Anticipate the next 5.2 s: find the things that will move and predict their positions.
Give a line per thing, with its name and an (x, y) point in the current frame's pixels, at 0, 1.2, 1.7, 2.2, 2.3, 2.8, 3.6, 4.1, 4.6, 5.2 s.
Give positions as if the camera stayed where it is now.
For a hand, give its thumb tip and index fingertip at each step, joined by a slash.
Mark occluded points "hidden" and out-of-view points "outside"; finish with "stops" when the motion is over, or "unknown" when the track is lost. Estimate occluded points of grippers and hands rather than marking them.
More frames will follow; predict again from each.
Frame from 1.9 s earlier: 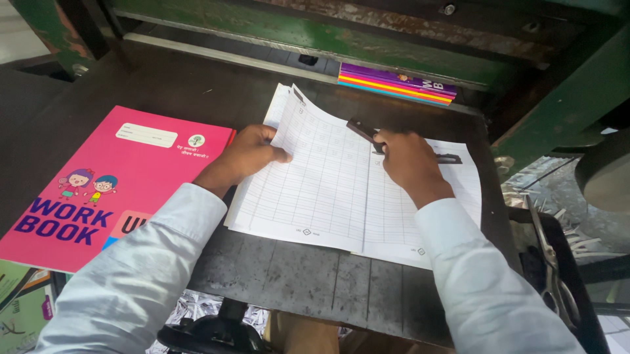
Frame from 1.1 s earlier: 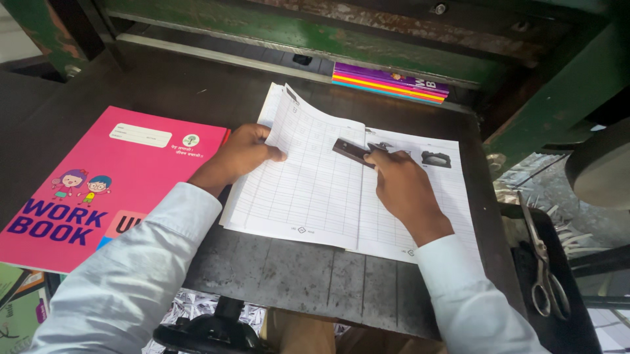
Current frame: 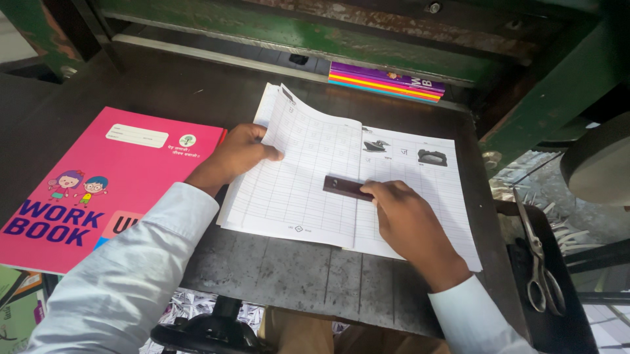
dark brown flat creasing tool: (358, 191) (362, 235) (362, 261) (364, 264) (364, 261) (454, 173) (482, 195) (472, 187) stops
right hand: (381, 203)/(367, 189) (383, 244)/(368, 229) (389, 264)/(370, 249) (386, 264)/(367, 246) (387, 262)/(366, 241) (462, 193)/(468, 166) (482, 194)/(483, 185) (455, 195)/(466, 186) (450, 197)/(467, 180) (452, 199)/(462, 190)

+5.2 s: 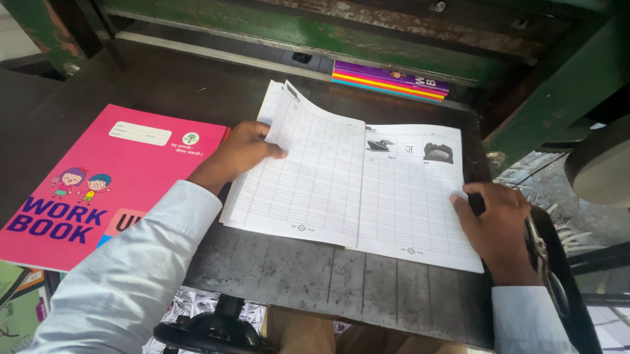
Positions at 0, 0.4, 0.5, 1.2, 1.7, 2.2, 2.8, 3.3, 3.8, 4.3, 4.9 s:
left hand: (281, 155)/(283, 146) (282, 155)/(283, 146) (281, 155)/(283, 145) (282, 154)/(284, 146) (283, 154)/(287, 146) (284, 155)/(286, 146) (284, 150)/(287, 144) (281, 151)/(294, 136) (278, 128)/(285, 141) (295, 149)/(279, 155) (288, 154)/(289, 148)
right hand: (455, 199)/(466, 190) (467, 192)/(477, 187) (464, 190)/(477, 177) (467, 198)/(496, 156) (462, 168)/(473, 126) (427, 140)/(427, 108) (364, 146)/(365, 115) (334, 160)/(334, 133) (327, 167)/(325, 141) (323, 172)/(321, 146) (369, 155)/(365, 138)

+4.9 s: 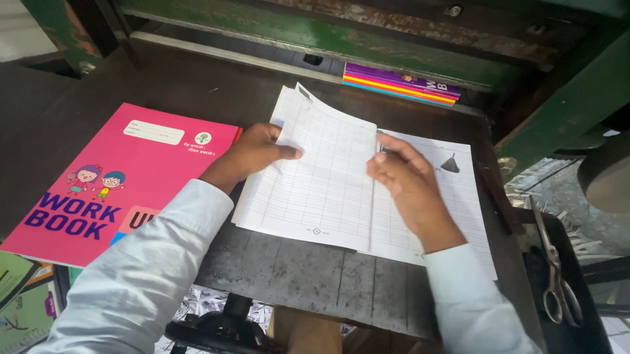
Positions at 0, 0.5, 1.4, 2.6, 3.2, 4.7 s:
dark brown flat creasing tool: (498, 200) (501, 197) (505, 195) (381, 191) (381, 184) (380, 145)
right hand: (380, 158)/(376, 141) (457, 170)/(457, 158) (498, 192)/(500, 179) (397, 211)/(376, 196) (392, 204)/(373, 190) (387, 157)/(378, 154)

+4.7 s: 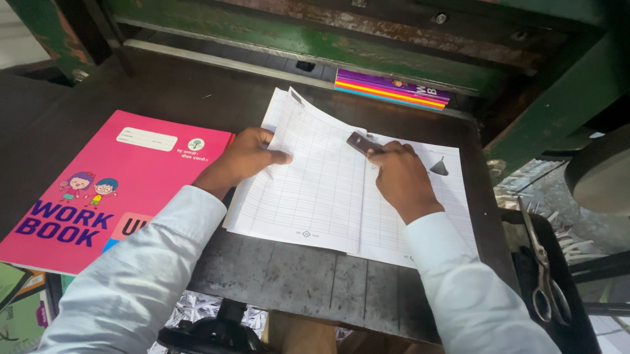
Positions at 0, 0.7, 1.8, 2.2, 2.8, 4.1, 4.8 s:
dark brown flat creasing tool: (371, 149) (373, 137) (367, 150) (365, 163) (365, 179) (360, 228) (358, 251)
right hand: (379, 161)/(371, 158) (377, 148)/(368, 138) (382, 162)/(371, 152) (381, 174)/(370, 163) (383, 190)/(369, 178) (381, 240)/(361, 229) (385, 262)/(362, 253)

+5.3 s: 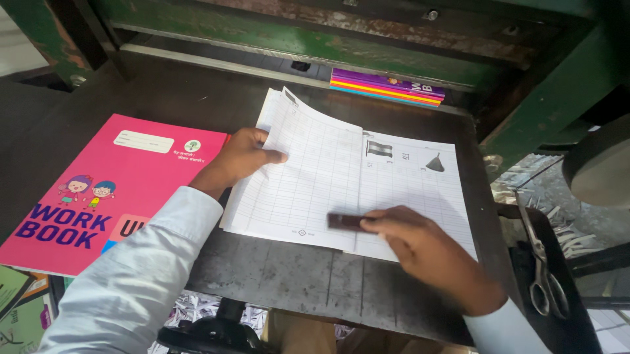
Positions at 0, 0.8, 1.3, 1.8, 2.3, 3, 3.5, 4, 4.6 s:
dark brown flat creasing tool: (362, 223) (482, 191) (472, 186) stops
right hand: (383, 238)/(363, 224) (474, 187)/(475, 177) (470, 186)/(475, 182) (445, 183)/(461, 174) (454, 188)/(461, 180) (461, 187)/(472, 170) (463, 186)/(489, 158) (456, 188)/(454, 182) (475, 159)/(461, 163)

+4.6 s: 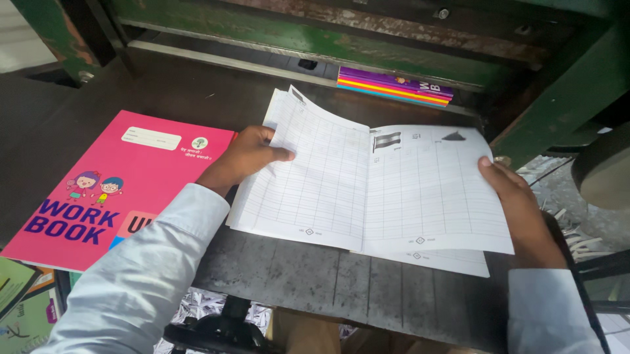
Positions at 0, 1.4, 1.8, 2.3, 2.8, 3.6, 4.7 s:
left hand: (292, 156)/(291, 151) (291, 154)/(294, 147) (288, 148)/(281, 97) (294, 148)/(294, 154) (285, 116)/(287, 149) (293, 159)/(292, 151) (289, 158)/(290, 151)
right hand: (484, 161)/(468, 164) (376, 141)/(357, 135) (349, 150)/(332, 147) (335, 159)/(322, 158) (317, 174)/(310, 172) (342, 171)/(337, 165) (477, 188)/(486, 173)

